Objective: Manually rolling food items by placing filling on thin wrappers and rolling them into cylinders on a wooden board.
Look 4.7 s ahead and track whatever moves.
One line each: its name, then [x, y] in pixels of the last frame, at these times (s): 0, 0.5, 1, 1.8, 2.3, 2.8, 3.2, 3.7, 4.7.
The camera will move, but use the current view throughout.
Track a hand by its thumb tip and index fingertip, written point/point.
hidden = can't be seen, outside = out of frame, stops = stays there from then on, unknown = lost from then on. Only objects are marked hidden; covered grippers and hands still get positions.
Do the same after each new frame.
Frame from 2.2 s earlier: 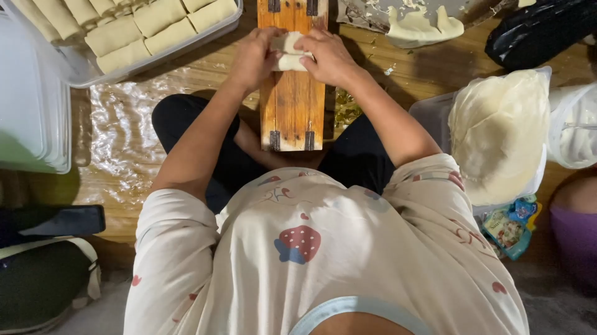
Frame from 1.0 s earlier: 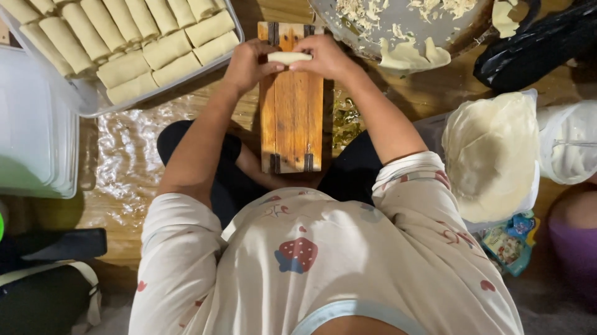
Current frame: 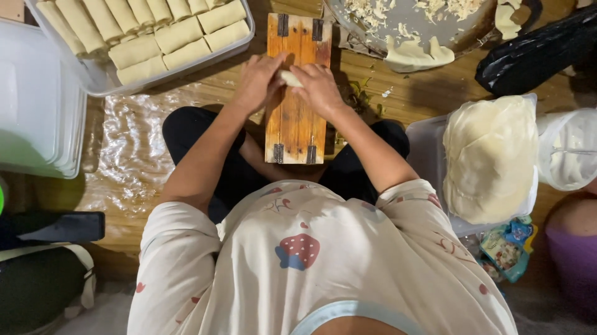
pale filled spring roll: [290, 78] [276, 82] outside outside outside stops
thin pale spring roll wrapper: hidden hidden hidden hidden [502, 154] [481, 155] [491, 157] [507, 225] outside
left hand: [283, 79]/[289, 54] [277, 83]/[272, 78] outside outside [311, 81]/[323, 60] [330, 124]/[340, 105] [327, 129]/[336, 111] [331, 137]/[340, 124] [358, 26]/outside
right hand: [297, 89]/[290, 66] [280, 86]/[278, 70] [281, 118]/[277, 98] [321, 156]/[318, 145] [477, 143]/[482, 162] [470, 147]/[475, 151] [497, 177]/[504, 168] [549, 261]/[560, 255] outside

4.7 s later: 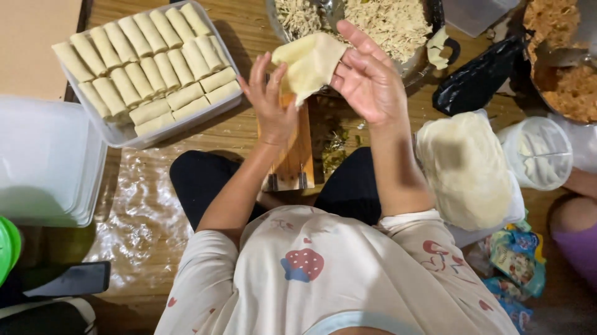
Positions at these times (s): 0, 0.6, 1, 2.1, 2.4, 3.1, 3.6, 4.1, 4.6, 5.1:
thin pale spring roll wrapper: [308, 63] [280, 157] [274, 161] [263, 138] [261, 123] [261, 133] [266, 135] [267, 136] [262, 136] [261, 137]
pinch of shredded filling: hidden hidden hidden hidden hidden hidden hidden [318, 55] [263, 153] [263, 146]
left hand: [292, 87]/[286, 64] [283, 142]/[281, 143] [280, 139]/[279, 148] [241, 145]/[242, 138] [244, 115]/[239, 110] [247, 164]/[256, 145] [270, 176]/[259, 148] [270, 175]/[259, 149] [256, 170]/[243, 153] [259, 153]/[259, 146]
right hand: [351, 57]/[341, 25] [283, 160]/[283, 129] [295, 139]/[289, 139] [290, 141]/[287, 130] [287, 113]/[279, 109] [284, 156]/[280, 154] [314, 66]/[316, 53] [314, 56]/[313, 47] [270, 153]/[258, 148] [276, 148]/[270, 147]

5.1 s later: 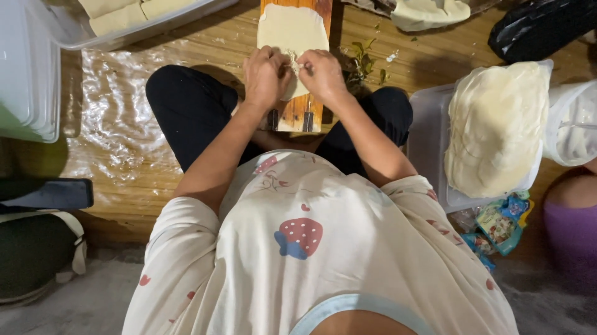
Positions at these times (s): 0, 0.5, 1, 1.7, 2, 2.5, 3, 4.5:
pinch of shredded filling: [292, 63] [292, 66] [291, 64] [290, 69] [298, 71] [299, 74] [306, 72] [295, 74]
left hand: [286, 73]/[287, 63] [279, 78]/[276, 74] [278, 75]/[278, 69] [281, 68]/[282, 64] [282, 89]/[291, 53] [294, 90]/[292, 58] [299, 79]/[304, 62] [281, 83]/[288, 63]
right hand: [308, 70]/[300, 66] [303, 74]/[301, 71] [302, 76]/[297, 76] [302, 68]/[298, 69] [305, 87]/[301, 51] [315, 84]/[313, 69] [318, 81]/[318, 69] [296, 84]/[297, 64]

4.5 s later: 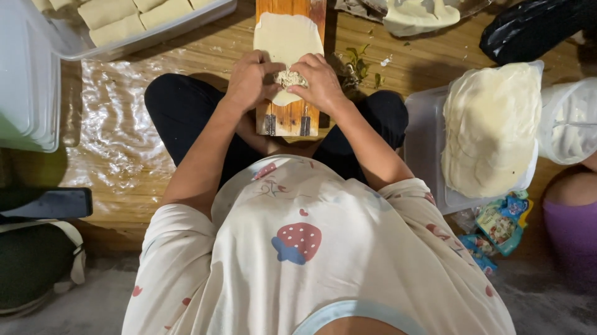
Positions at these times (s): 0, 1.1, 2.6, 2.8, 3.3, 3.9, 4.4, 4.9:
thin pale spring roll wrapper: [288, 56] [287, 52] [292, 54] [287, 51] [281, 50] [276, 50] stops
left hand: [276, 89]/[282, 69] [282, 86]/[280, 86] [302, 105]/[299, 74] [295, 106]/[301, 77] [295, 103]/[299, 77] [289, 96]/[286, 70] [260, 85]/[254, 77] [265, 80]/[262, 76]
right hand: [292, 89]/[292, 70] [296, 93]/[296, 87] [313, 75]/[307, 67] [316, 77]/[322, 58] [302, 118]/[316, 98] [310, 118]/[312, 100] [279, 87]/[277, 81] [273, 58]/[269, 56]

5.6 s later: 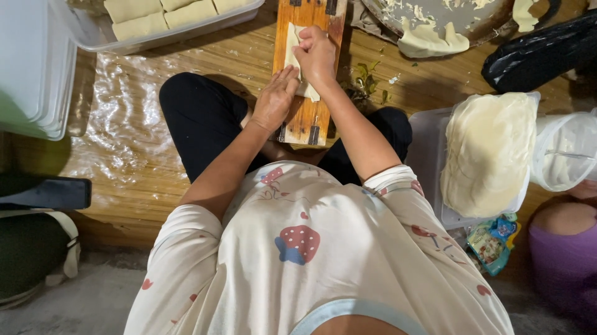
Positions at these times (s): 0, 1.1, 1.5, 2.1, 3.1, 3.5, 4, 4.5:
thin pale spring roll wrapper: [299, 61] [313, 63] [317, 58] [321, 49] [328, 28] [329, 49] [305, 77] [303, 77]
left hand: [293, 90]/[294, 83] [300, 84]/[297, 84] [306, 67]/[306, 63] [299, 48]/[304, 25] [307, 51]/[315, 12] [310, 43]/[310, 42] [301, 98]/[297, 60] [299, 80]/[299, 68]
right hand: [298, 50]/[301, 38] [321, 91]/[316, 86] [325, 68]/[323, 72] [330, 56]/[327, 53] [328, 54]/[329, 20] [340, 46]/[336, 39] [295, 103]/[309, 68] [304, 84]/[302, 70]

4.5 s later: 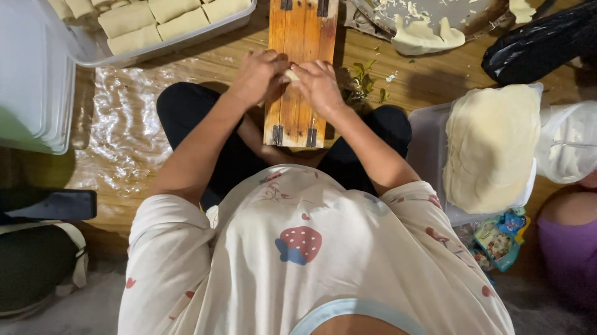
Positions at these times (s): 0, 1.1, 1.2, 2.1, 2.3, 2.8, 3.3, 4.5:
thin pale spring roll wrapper: [291, 74] [274, 88] [265, 89] outside outside outside outside outside
thin pale spring roll wrapper: hidden hidden hidden hidden hidden hidden [491, 156] [478, 149]
left hand: [289, 79]/[288, 67] [274, 78]/[271, 76] [270, 81]/[265, 78] outside outside outside [283, 65]/[286, 33] [287, 110]/[291, 77]
right hand: [295, 83]/[292, 69] [274, 106]/[278, 67] [265, 107]/[270, 65] [282, 117]/[291, 85] [281, 119]/[289, 86] [325, 135]/[324, 120] [470, 140]/[474, 146] [491, 150]/[488, 139]

